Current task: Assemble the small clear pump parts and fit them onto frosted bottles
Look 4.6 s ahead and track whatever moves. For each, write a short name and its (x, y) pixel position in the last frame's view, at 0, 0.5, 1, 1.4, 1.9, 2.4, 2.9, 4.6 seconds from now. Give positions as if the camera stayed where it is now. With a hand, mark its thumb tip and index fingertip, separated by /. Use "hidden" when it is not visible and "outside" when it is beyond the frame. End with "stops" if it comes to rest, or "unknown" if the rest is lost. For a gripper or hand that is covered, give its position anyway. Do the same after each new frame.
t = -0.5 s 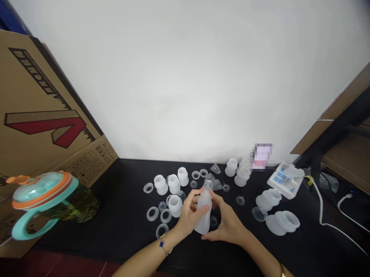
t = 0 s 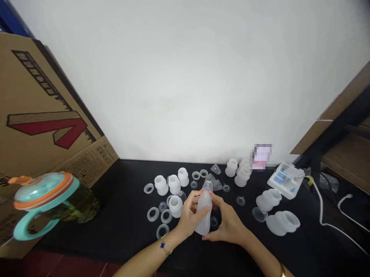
frosted bottle with clear cap: (204, 208) (204, 209) (206, 202) (210, 202) (211, 203) (211, 206) (210, 209) (210, 214)
left hand: (209, 207)/(204, 194) (209, 208)/(204, 196) (213, 217)/(203, 181) (217, 240)/(202, 180) (219, 242)/(203, 181) (218, 247)/(204, 183) (216, 247)/(203, 184) (216, 250)/(206, 190)
right hand: (204, 239)/(208, 190) (205, 241)/(208, 189) (207, 232)/(211, 184) (214, 235)/(216, 180) (217, 236)/(214, 182) (216, 240)/(214, 185) (215, 243)/(213, 188) (217, 248)/(212, 195)

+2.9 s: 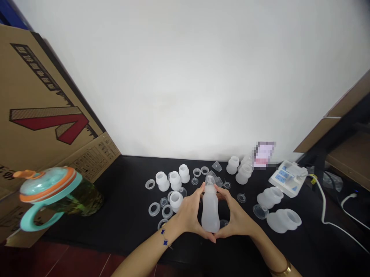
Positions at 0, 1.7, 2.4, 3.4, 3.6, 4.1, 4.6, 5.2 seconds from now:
left hand: (216, 243)/(204, 181) (216, 245)/(207, 187) (218, 247)/(202, 188) (220, 240)/(209, 187) stops

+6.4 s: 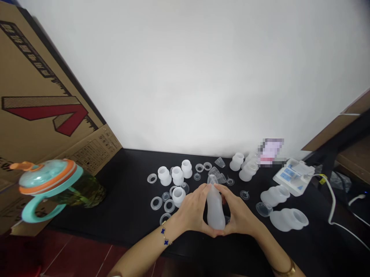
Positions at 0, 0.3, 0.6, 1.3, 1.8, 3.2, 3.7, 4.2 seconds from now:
frosted bottle with clear cap: (215, 205) (215, 205) (215, 205) (216, 203) (218, 200) stops
left hand: (221, 234)/(215, 185) (219, 234)/(214, 185) (220, 234)/(215, 187) (220, 233)/(213, 183) (221, 240)/(210, 180) (206, 211)/(214, 184) (207, 209)/(218, 186) (209, 212)/(217, 186)
right hand: (215, 235)/(213, 185) (214, 235)/(214, 186) (214, 235)/(214, 187) (214, 231)/(215, 184) (217, 231)/(220, 179) (211, 218)/(223, 182) (212, 216)/(219, 184) (213, 219)/(218, 184)

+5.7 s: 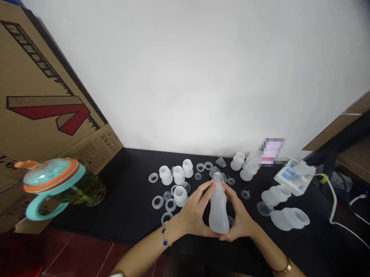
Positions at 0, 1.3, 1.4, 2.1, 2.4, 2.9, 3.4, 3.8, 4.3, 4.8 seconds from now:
left hand: (225, 238)/(215, 184) (225, 238)/(211, 185) (225, 238)/(211, 185) (223, 237)/(213, 186) (223, 238)/(213, 186) (225, 239)/(213, 186) (224, 235)/(211, 187) (221, 234)/(203, 180) (219, 225)/(208, 179) (222, 229)/(210, 181)
right hand: (220, 239)/(223, 184) (217, 239)/(221, 186) (217, 238)/(221, 186) (218, 239)/(221, 187) (218, 239)/(222, 187) (217, 239)/(222, 188) (216, 238)/(221, 187) (217, 237)/(220, 187) (216, 230)/(223, 183) (218, 234)/(225, 184)

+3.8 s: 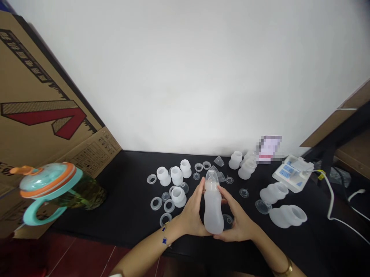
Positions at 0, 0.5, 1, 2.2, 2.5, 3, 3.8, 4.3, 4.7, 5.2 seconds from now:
frosted bottle with clear cap: (213, 203) (214, 199) (214, 201) (210, 186) (209, 183) (220, 187) (217, 186) (218, 186) (229, 184) (271, 176)
left hand: (219, 233)/(200, 180) (217, 225)/(205, 179) (220, 229)/(207, 180) (216, 204)/(214, 180) (213, 200)/(206, 175) (214, 199)/(214, 184) (213, 197)/(214, 184) (216, 199)/(215, 183) (218, 206)/(216, 185) (217, 208)/(221, 201)
right hand: (215, 237)/(217, 187) (214, 229)/(220, 182) (216, 233)/(222, 183) (217, 204)/(210, 190) (215, 206)/(211, 189) (217, 196)/(214, 181) (221, 189)/(216, 177) (220, 190)/(217, 180) (226, 190)/(240, 170) (256, 179)/(298, 178)

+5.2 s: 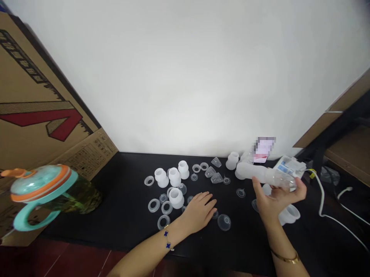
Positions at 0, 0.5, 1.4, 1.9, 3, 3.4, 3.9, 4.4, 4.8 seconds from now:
frosted bottle with clear cap: (266, 175) (290, 175) (262, 174) (259, 176) stops
left hand: (214, 209)/(218, 202) (217, 211)/(220, 206) (220, 219)/(223, 214) (220, 220)/(223, 215) (220, 219)/(223, 215) (220, 219)/(223, 215) (214, 212)/(216, 214) stops
right hand: (252, 178)/(291, 176) (274, 176)/(318, 181) (261, 171)/(268, 163) (259, 172)/(266, 163) (260, 172)/(269, 161) (259, 172)/(268, 164) (214, 201)/(209, 203) (213, 200)/(211, 204) (214, 201)/(213, 205)

